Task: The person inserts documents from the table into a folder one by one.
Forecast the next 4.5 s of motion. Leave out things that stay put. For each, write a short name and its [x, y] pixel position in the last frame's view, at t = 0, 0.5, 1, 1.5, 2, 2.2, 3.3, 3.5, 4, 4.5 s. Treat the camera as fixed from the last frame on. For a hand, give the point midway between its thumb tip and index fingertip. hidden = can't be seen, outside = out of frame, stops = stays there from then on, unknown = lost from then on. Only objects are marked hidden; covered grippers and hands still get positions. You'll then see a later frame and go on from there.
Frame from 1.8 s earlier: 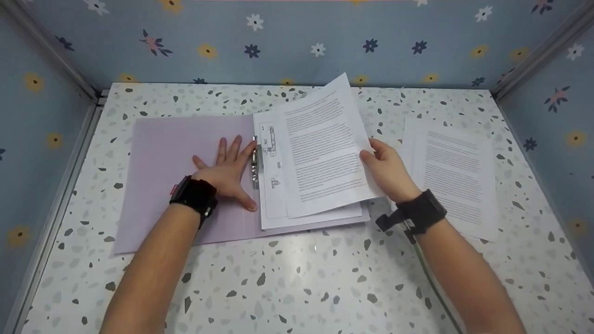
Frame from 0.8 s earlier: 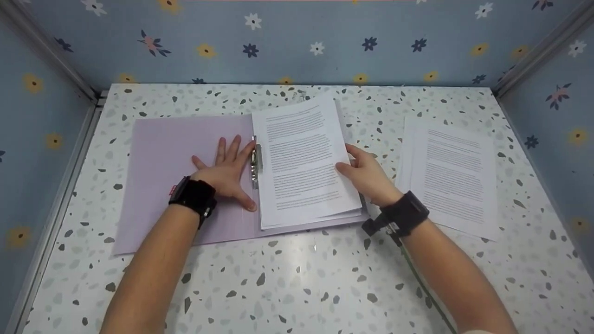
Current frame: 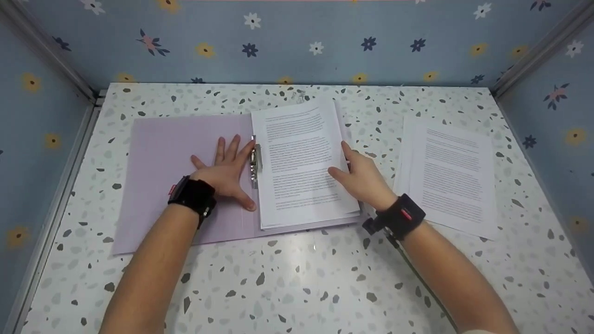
printed text sheet: [453, 177] [453, 177] [453, 177] [453, 177] [452, 178] [453, 177] [454, 177] [456, 175] [465, 153] [475, 126]
right hand: [330, 150] [331, 150] [352, 149] [451, 148] [478, 176] [474, 175] [477, 164] [481, 158] [499, 132] [514, 108]

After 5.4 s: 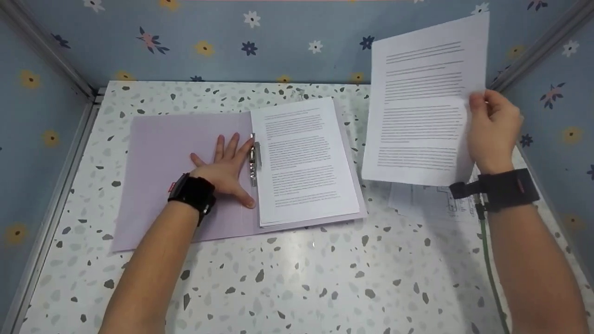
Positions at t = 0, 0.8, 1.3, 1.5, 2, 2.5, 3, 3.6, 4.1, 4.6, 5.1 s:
printed text sheet: [423, 105] [346, 137] [317, 156] [310, 158] [305, 157] stops
right hand: [463, 89] [380, 108] [346, 123] [338, 125] [330, 130] [326, 130] [324, 134] [324, 136] [325, 141] [344, 143] [434, 152]

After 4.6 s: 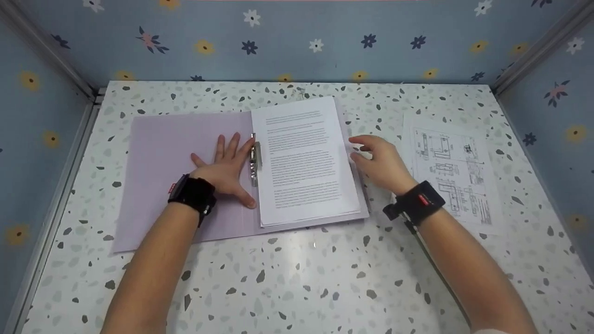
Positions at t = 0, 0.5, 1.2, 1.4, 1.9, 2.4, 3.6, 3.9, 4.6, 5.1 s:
technical drawing sheet with red marks: [451, 175] [451, 175] [451, 175] [451, 175] [456, 175] [457, 174] [458, 175] [469, 170] [469, 92] [390, 103]
right hand: [345, 143] [436, 151] [483, 171] [481, 173] [478, 172] [480, 169] [482, 170] [503, 143] [499, 89] [427, 102]

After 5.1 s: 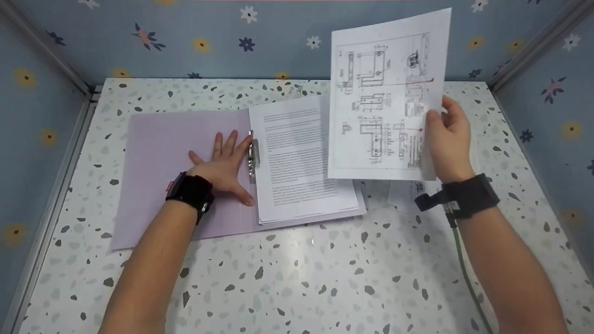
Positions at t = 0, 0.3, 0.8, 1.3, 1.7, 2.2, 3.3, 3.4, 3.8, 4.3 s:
technical drawing sheet with red marks: [386, 99] [341, 132] [318, 152] [303, 156] stops
right hand: [425, 99] [384, 116] [347, 129] [328, 141] [324, 143] [325, 142] [335, 144] [335, 144] [342, 145] [409, 143]

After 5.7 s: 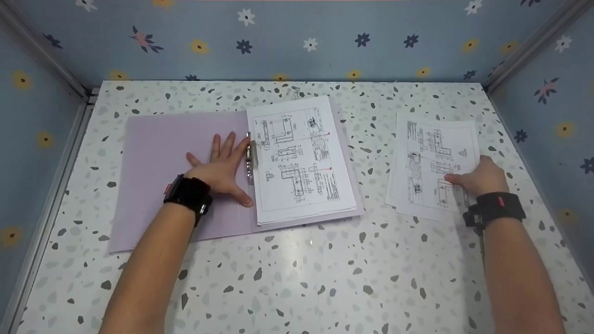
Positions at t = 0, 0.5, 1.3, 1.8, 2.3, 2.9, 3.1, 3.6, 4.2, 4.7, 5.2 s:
technical drawing sheet: [442, 167] [443, 166] [467, 123] [436, 108] [378, 119] [334, 140] [326, 149] [303, 158] [299, 157] stops
right hand: [450, 167] [458, 164] [494, 119] [457, 114] [404, 123] [360, 136] [351, 138] [337, 138] [330, 145] stops

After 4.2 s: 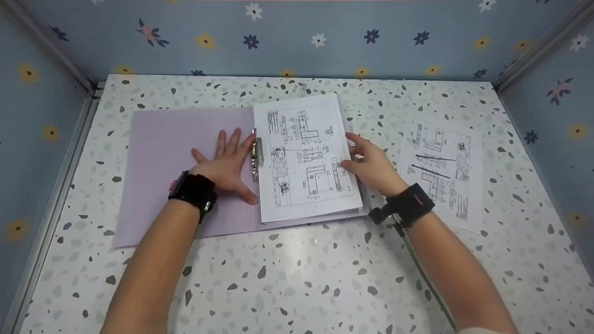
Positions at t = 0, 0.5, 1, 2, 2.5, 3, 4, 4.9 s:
technical drawing sheet with black strike lines: [440, 168] [440, 168] [440, 168] [440, 168] [440, 168] [441, 167] [441, 168] [456, 139]
right hand: [337, 144] [338, 143] [337, 143] [444, 147] [468, 174] [466, 172] [461, 170] [488, 126]

